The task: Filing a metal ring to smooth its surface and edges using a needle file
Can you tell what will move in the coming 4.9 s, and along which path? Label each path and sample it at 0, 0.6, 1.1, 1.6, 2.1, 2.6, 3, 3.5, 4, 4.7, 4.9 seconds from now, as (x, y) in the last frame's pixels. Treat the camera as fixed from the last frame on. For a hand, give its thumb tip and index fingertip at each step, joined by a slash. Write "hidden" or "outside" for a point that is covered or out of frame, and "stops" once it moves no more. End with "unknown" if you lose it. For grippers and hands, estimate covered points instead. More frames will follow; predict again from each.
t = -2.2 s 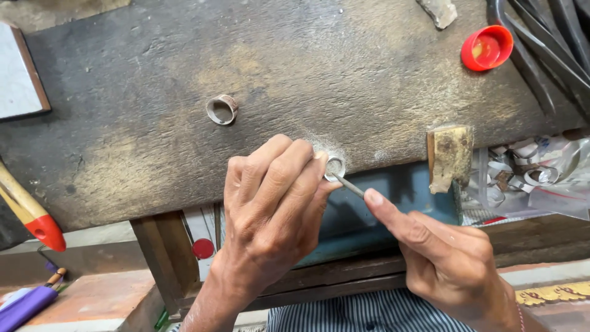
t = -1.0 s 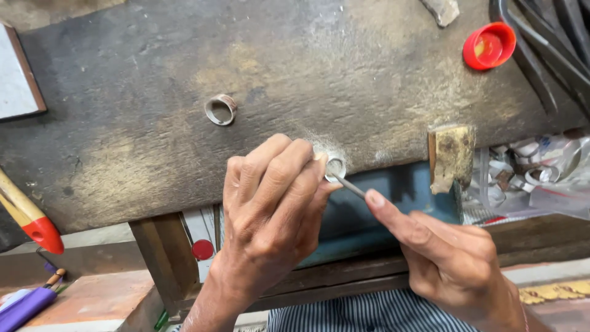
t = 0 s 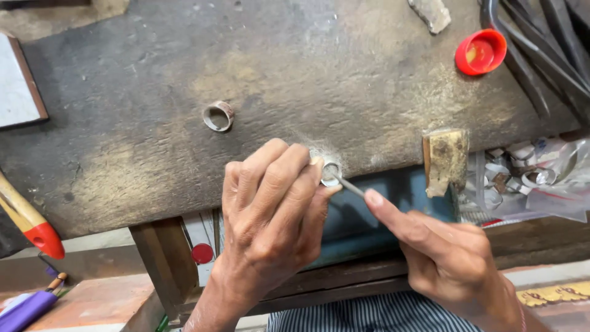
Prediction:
bright silver ring: (331, 173) (329, 172) (329, 171) (330, 173) (332, 176) (358, 210) (385, 233) (374, 223) (372, 215) (382, 227) (387, 220)
needle file: (354, 189) (354, 189) (353, 187) (357, 186) (357, 186) (417, 198) (420, 233) (386, 231) (385, 210) (388, 230) (395, 245)
left hand: (326, 184)/(318, 171) (326, 184)/(318, 169) (326, 184)/(317, 168) (326, 182)/(318, 170) (329, 186)/(321, 172) (354, 224)/(349, 202) (374, 256)/(387, 215) (382, 253)/(388, 209) (379, 237)/(382, 197) (368, 236)/(394, 216) (387, 271)/(395, 205)
right hand: (400, 225)/(378, 199) (406, 221)/(378, 197) (404, 216)/(376, 194) (408, 221)/(380, 195) (405, 218)/(378, 194) (398, 220)/(407, 181) (401, 230)/(412, 224) (384, 231)/(400, 222) (384, 221)/(398, 209) (383, 238)/(394, 224) (387, 240)/(396, 228)

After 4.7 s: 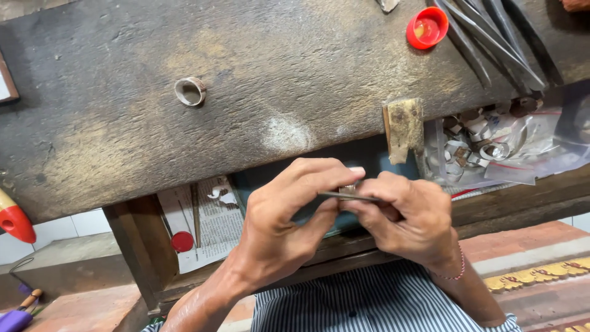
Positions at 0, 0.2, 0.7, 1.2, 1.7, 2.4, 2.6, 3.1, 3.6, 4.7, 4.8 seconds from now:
bright silver ring: (348, 190) (354, 186) (339, 183) (337, 181) (340, 185) (348, 186) (345, 187) (336, 182) (335, 180) (348, 183) (348, 184)
needle file: (356, 196) (362, 208) (368, 182) (378, 175) (365, 188) (385, 173) (395, 167) (382, 167) (378, 168) (370, 176) (371, 175)
left hand: (334, 197)/(354, 173) (351, 224)/(357, 166) (340, 195)/(342, 164) (335, 197)/(333, 161) (333, 194)/(336, 172) (347, 206)/(353, 170) (351, 207)/(353, 173) (342, 199)/(339, 166) (341, 200)/(337, 167) (335, 190)/(338, 172) (336, 193)/(336, 171)
right hand: (351, 205)/(360, 190) (355, 205)/(361, 192) (358, 187)/(365, 173) (369, 181)/(371, 169) (360, 198)/(360, 181) (379, 177)/(380, 166) (390, 170)/(386, 161) (381, 173)/(383, 165) (380, 174)/(378, 164) (368, 185)/(369, 171) (370, 181)/(370, 172)

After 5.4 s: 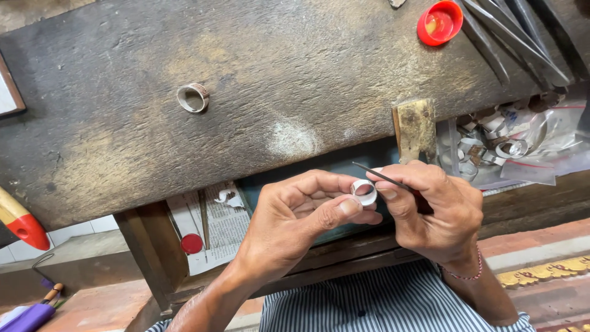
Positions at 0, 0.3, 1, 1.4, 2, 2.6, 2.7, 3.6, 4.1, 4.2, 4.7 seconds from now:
bright silver ring: (363, 193) (347, 180) (343, 184) (316, 169) (321, 165) stops
needle file: (384, 178) (394, 169) (380, 163) (347, 166) (334, 169) (325, 170) (325, 170) (314, 152) (309, 148) (328, 163) (321, 165)
left hand: (354, 205)/(365, 191) (342, 197)/(344, 179) (339, 203)/(338, 183) (309, 188)/(322, 169) (314, 179)/(314, 168) (314, 178)/(318, 172) (316, 178)/(322, 171) (317, 178)/(320, 169) (317, 175)/(320, 169) (320, 174)/(325, 167) (318, 174)/(320, 168)
right hand: (386, 184)/(382, 173) (393, 185)/(396, 166) (394, 184)/(392, 160) (374, 190)/(366, 166) (369, 199)/(351, 174) (381, 191)/(342, 175) (388, 193)/(341, 175) (357, 181)/(334, 161) (358, 174)/(330, 155) (365, 193)/(348, 166) (369, 187)/(339, 169)

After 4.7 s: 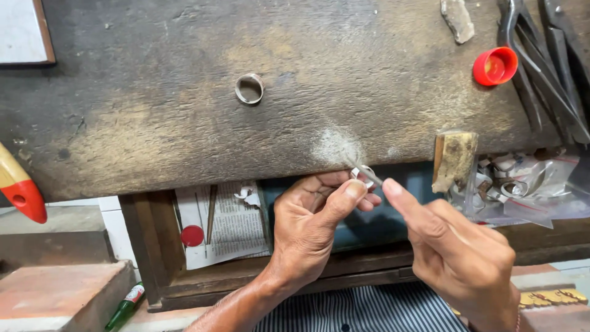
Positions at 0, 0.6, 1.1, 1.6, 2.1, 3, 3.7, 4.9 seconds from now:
needle file: (372, 178) (368, 181) (367, 179) (361, 172) (354, 164) (352, 162) (371, 188) (365, 163)
right hand: (419, 207)/(394, 185) (413, 210)/(386, 190) (419, 208)/(387, 188) (411, 205)/(382, 182) (408, 195)/(375, 174) (403, 194)/(376, 172) (419, 218)/(393, 199) (419, 200)/(391, 178)

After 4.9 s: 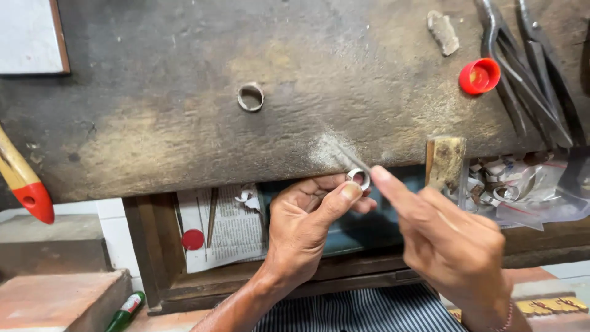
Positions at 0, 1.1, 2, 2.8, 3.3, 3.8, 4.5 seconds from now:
bright silver ring: (358, 179) (380, 205) (395, 211) (385, 154) (366, 154) (361, 153) (362, 151)
needle file: (359, 163) (404, 201) (411, 213) (431, 201) (433, 191) (423, 183) (421, 184)
left hand: (355, 189)/(355, 182) (390, 224)/(372, 215) (388, 217)/(395, 206) (385, 179)/(385, 138) (369, 182)/(362, 133) (366, 180)/(353, 131) (366, 180)/(357, 137)
right hand: (410, 198)/(383, 176) (408, 213)/(405, 195) (403, 222)/(412, 204) (429, 211)/(430, 196) (429, 202)/(431, 182) (436, 201)/(436, 183) (435, 203)/(433, 185)

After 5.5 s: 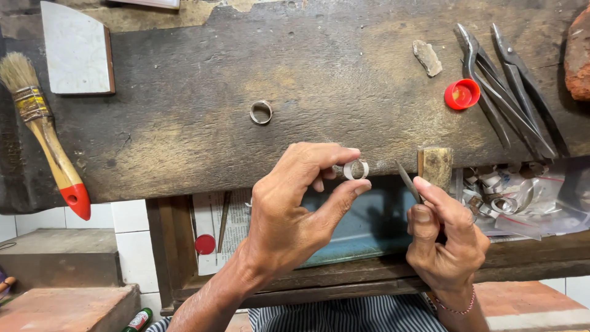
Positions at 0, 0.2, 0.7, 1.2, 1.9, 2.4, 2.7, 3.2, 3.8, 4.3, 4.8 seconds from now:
bright silver ring: (356, 170) (356, 171) (350, 168) (353, 166) (361, 168) stops
needle file: (411, 186) (410, 186) (415, 184) (387, 163) (377, 170) (372, 175) (373, 175) (365, 173) (362, 169) (358, 162) (356, 165)
left hand: (366, 184)/(355, 156) (365, 184)/(354, 158) (363, 174)/(347, 162) (370, 180)/(349, 153) (375, 181)/(353, 169) (379, 177)/(354, 168) (375, 179)/(354, 167) (374, 177)/(354, 166) (370, 174)/(354, 168) stops
right hand: (422, 207)/(427, 186) (422, 208)/(426, 185) (425, 207)/(429, 186) (416, 200)/(401, 177) (407, 213)/(398, 183) (410, 215)/(394, 186) (415, 213)/(396, 185) (407, 212)/(386, 183) (406, 209)/(381, 181) stops

